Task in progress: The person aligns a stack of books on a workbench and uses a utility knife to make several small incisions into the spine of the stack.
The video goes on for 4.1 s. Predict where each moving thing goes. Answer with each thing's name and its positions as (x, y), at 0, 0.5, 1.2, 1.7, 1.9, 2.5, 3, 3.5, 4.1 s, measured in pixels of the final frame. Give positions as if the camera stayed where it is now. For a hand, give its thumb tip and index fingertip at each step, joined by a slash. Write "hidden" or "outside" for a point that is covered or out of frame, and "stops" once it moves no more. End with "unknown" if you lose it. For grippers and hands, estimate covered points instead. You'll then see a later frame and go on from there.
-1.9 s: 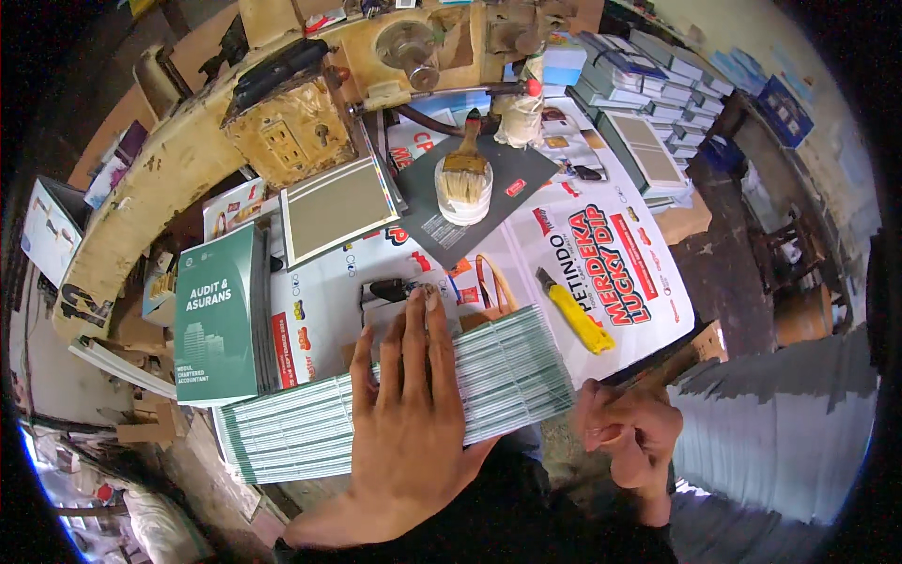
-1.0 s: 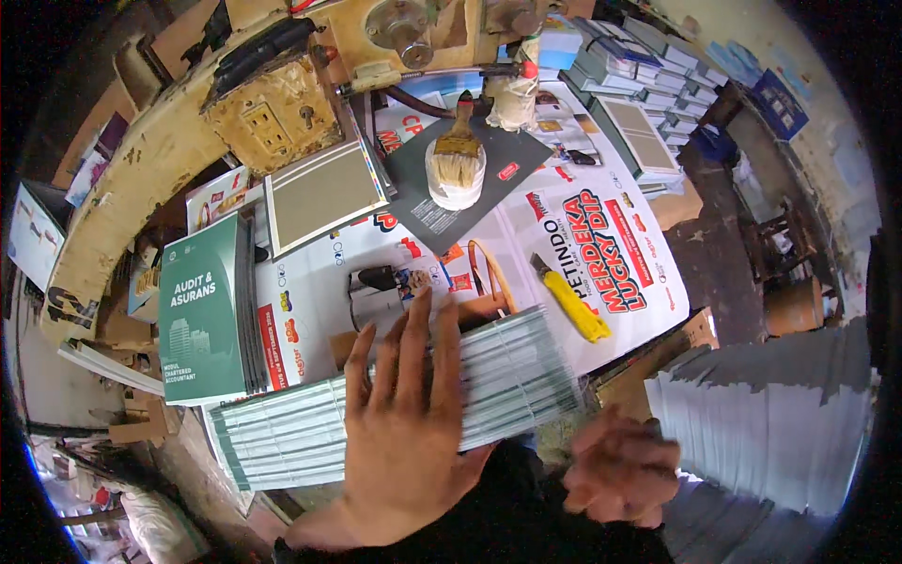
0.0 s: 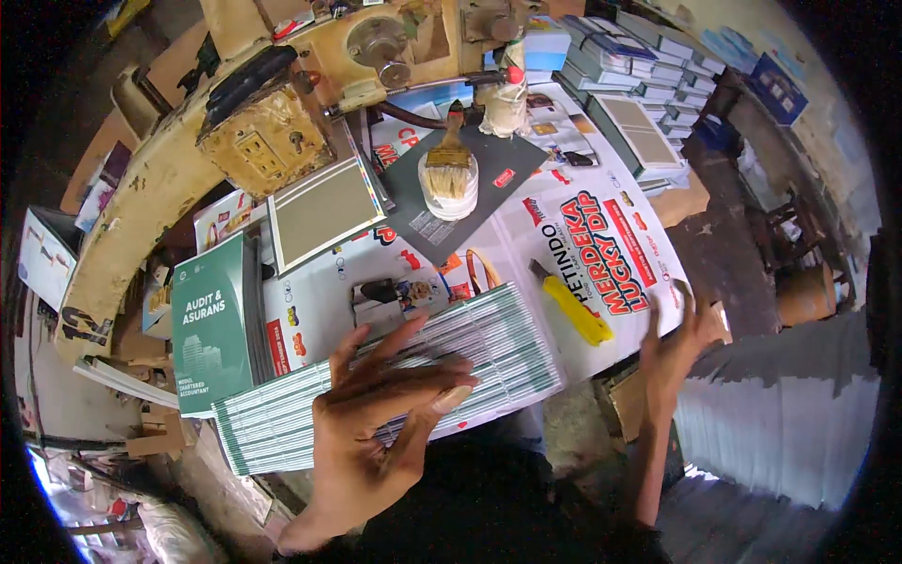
yellow utility knife: (574, 305) (598, 333) (565, 390) (584, 300) (580, 313) stops
stack of sewn green books: (392, 382) (392, 392) (392, 404) (400, 410) (394, 408) (401, 400) (397, 403) (398, 397) (376, 406)
left hand: (444, 395)/(464, 376) (439, 392)/(452, 388) (438, 409)/(445, 426) (479, 468)/(485, 333) (468, 465)/(465, 330) (416, 421)/(378, 325) (411, 412)/(378, 313) (405, 396)/(384, 318) (409, 386)/(396, 345)
right hand: (647, 307)/(671, 285) (621, 355)/(618, 316) (611, 422)/(607, 365) (589, 325)/(587, 295) (586, 346)/(610, 305) (518, 429)/(530, 412) (517, 443)/(531, 428) (521, 411)/(511, 387) (527, 421)/(523, 389)

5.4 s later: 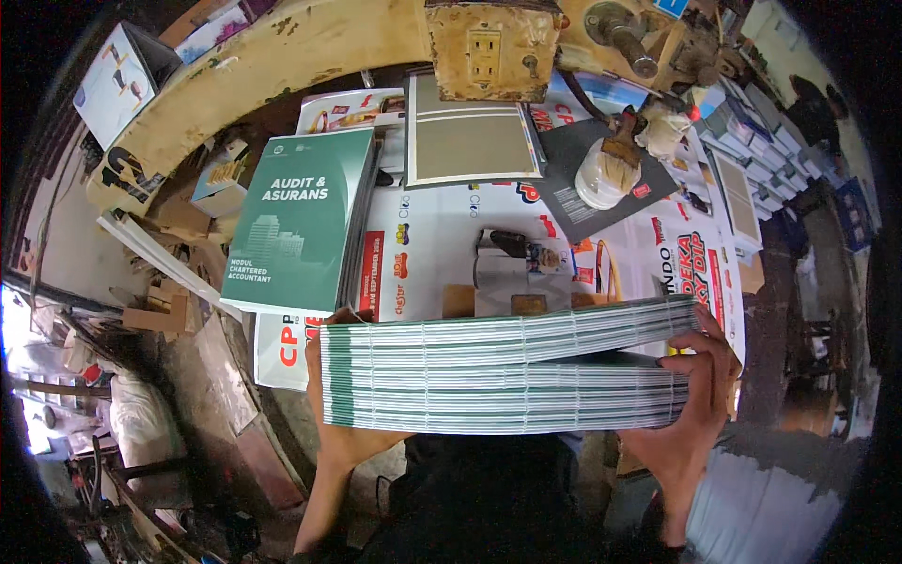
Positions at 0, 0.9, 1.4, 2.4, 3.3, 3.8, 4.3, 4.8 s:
yellow utility knife: (715, 293) (734, 351) (741, 384) (608, 383) (494, 410) (489, 409) (483, 401) (488, 393)
stack of sewn green books: (507, 375) (524, 362) (530, 366) (511, 369) (482, 375) (476, 371) stops
left hand: (437, 408)/(347, 316) (419, 393)/(361, 322) (420, 395)/(366, 328) (403, 381)/(368, 331) (414, 400)/(385, 335) stops
right hand: (626, 400)/(669, 365) (657, 340)/(678, 317) (716, 377)/(742, 323) (621, 410)/(612, 359) (524, 435)/(495, 382) (517, 428)/(496, 376) (513, 428)/(489, 373) (518, 419)/(498, 364)

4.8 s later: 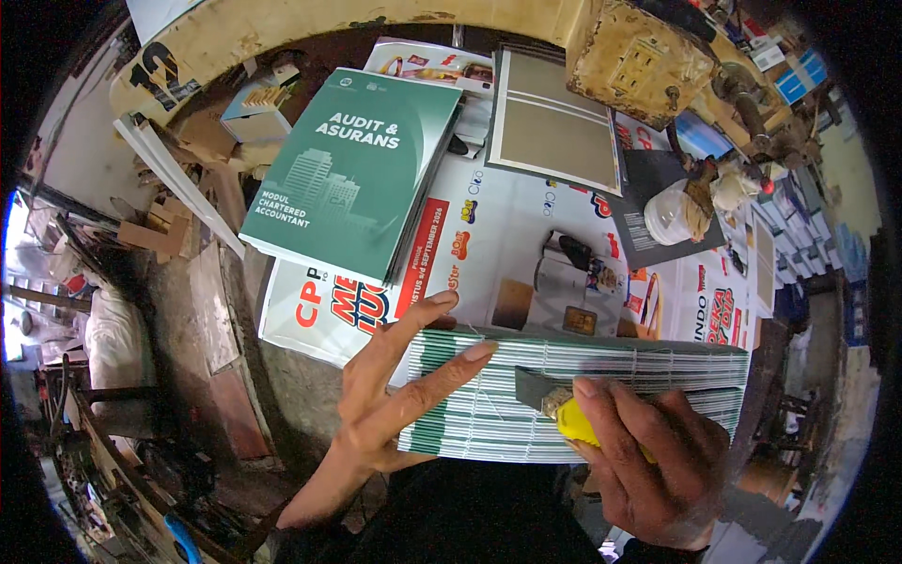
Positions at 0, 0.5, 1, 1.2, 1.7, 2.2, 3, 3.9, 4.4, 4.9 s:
yellow utility knife: (579, 419) (579, 420) (567, 407) (709, 373) (723, 428) (717, 419) (707, 412) (678, 427) (664, 419) (667, 418)
left hand: (485, 413)/(487, 342) (489, 416)/(485, 344) (481, 409)/(481, 342) (471, 400)/(466, 343) (414, 381)/(408, 330) (411, 386)/(388, 318) (384, 380)/(395, 328) (412, 363)/(419, 340) (407, 353)/(410, 335) (414, 354)/(418, 335)
right hand: (595, 447)/(598, 392) (601, 447)/(596, 389) (590, 437)/(586, 387) (698, 401)/(718, 344) (714, 446)/(734, 404) (716, 442)/(737, 403) (714, 446)/(735, 399) (685, 451)/(705, 406) (679, 444)/(695, 396) (680, 446)/(694, 395)

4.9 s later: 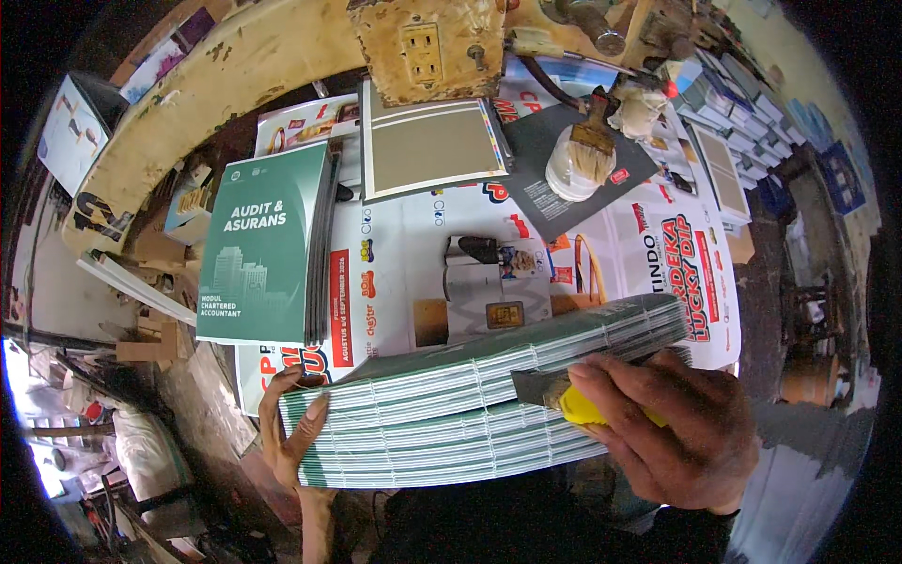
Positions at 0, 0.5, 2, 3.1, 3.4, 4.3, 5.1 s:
yellow utility knife: (584, 403) (698, 277) (660, 288) stops
stack of sewn green books: (482, 406) (504, 395) (489, 448) (484, 438) (484, 433) (498, 419) (526, 412)
smaller bundle of green books: hidden hidden (472, 359) (467, 356) (192, 217) (270, 260) (270, 260)
left hand: (329, 401)/(318, 386) (336, 411)/(310, 389) (515, 335)/(502, 320) (495, 393)/(473, 310) (158, 365)/(92, 301) (477, 457)/(444, 421) (429, 470)/(415, 383)
right hand: (613, 429)/(594, 376) (698, 288)/(698, 261) (592, 412)/(590, 363) (568, 443)/(596, 406) (563, 438)/(595, 405) (573, 422)/(587, 404) (676, 364)/(707, 331)

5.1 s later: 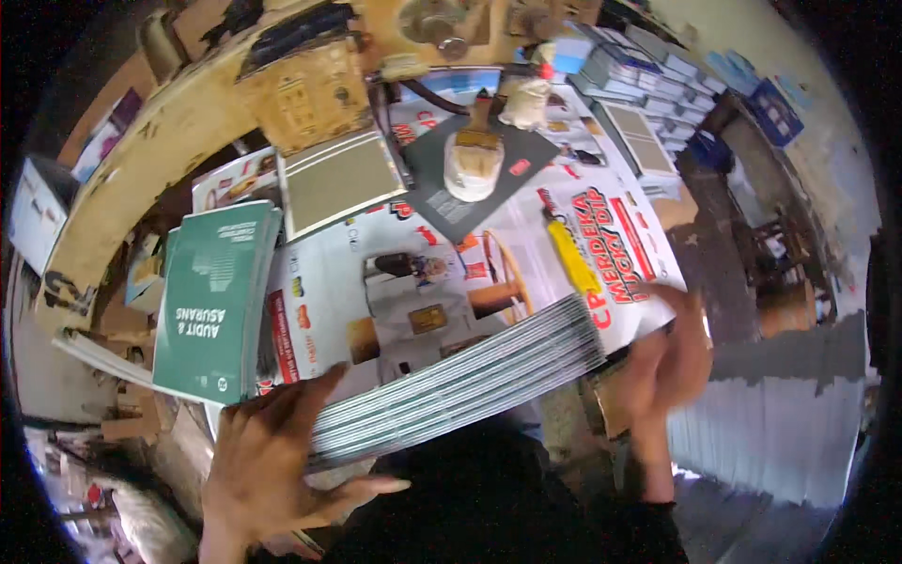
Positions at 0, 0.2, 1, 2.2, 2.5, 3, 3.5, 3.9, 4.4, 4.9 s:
yellow utility knife: (569, 254) (569, 254) (522, 432) (446, 438) (439, 443) (419, 436) (529, 412) (530, 417) (510, 407) (533, 433)
stack of sewn green books: (444, 395) (436, 400) (385, 419) (387, 420) (382, 421) (396, 418) (427, 415) stops
left hand: (367, 461)/(335, 381) (313, 454)/(265, 409) (350, 436)/(299, 416) (348, 432)/(305, 419) (348, 431)/(304, 420) (341, 434)/(303, 425) (336, 441)/(299, 435) (334, 444)/(277, 421) (323, 436)/(286, 431) (321, 434)/(282, 427)
right hand: (593, 323)/(620, 284) (580, 270)/(594, 242) (504, 463)/(472, 394) (432, 460)/(393, 414) (440, 465)/(396, 422) (436, 452)/(394, 409) (556, 435)/(504, 382) (559, 430)/(513, 382) (548, 422)/(513, 368) (549, 452)/(525, 404)

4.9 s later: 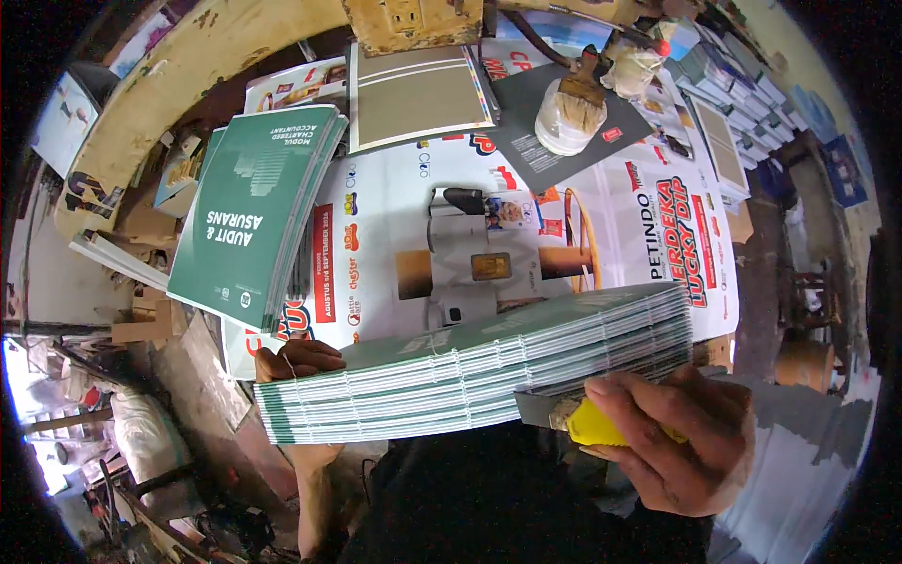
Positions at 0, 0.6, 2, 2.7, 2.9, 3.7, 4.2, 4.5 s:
yellow utility knife: (596, 422) (588, 421) (678, 281) stops
stack of sewn green books: (479, 375) (477, 372) (516, 361) (501, 350) (509, 354) (514, 374) (499, 375) (519, 354)
left hand: (350, 376)/(306, 362) (360, 383)/(318, 367) (468, 417)/(462, 337) (480, 306)/(452, 302) (487, 272)/(446, 291) (495, 352)/(489, 320) (489, 341)/(487, 316) (442, 451)/(462, 323)
right hand: (607, 445)/(608, 391) (611, 440)/(606, 389) (560, 415)/(571, 389) (563, 416)/(575, 403) (564, 431)/(579, 423) (581, 393)/(592, 385) (572, 400)/(597, 378) (580, 375)/(651, 311)

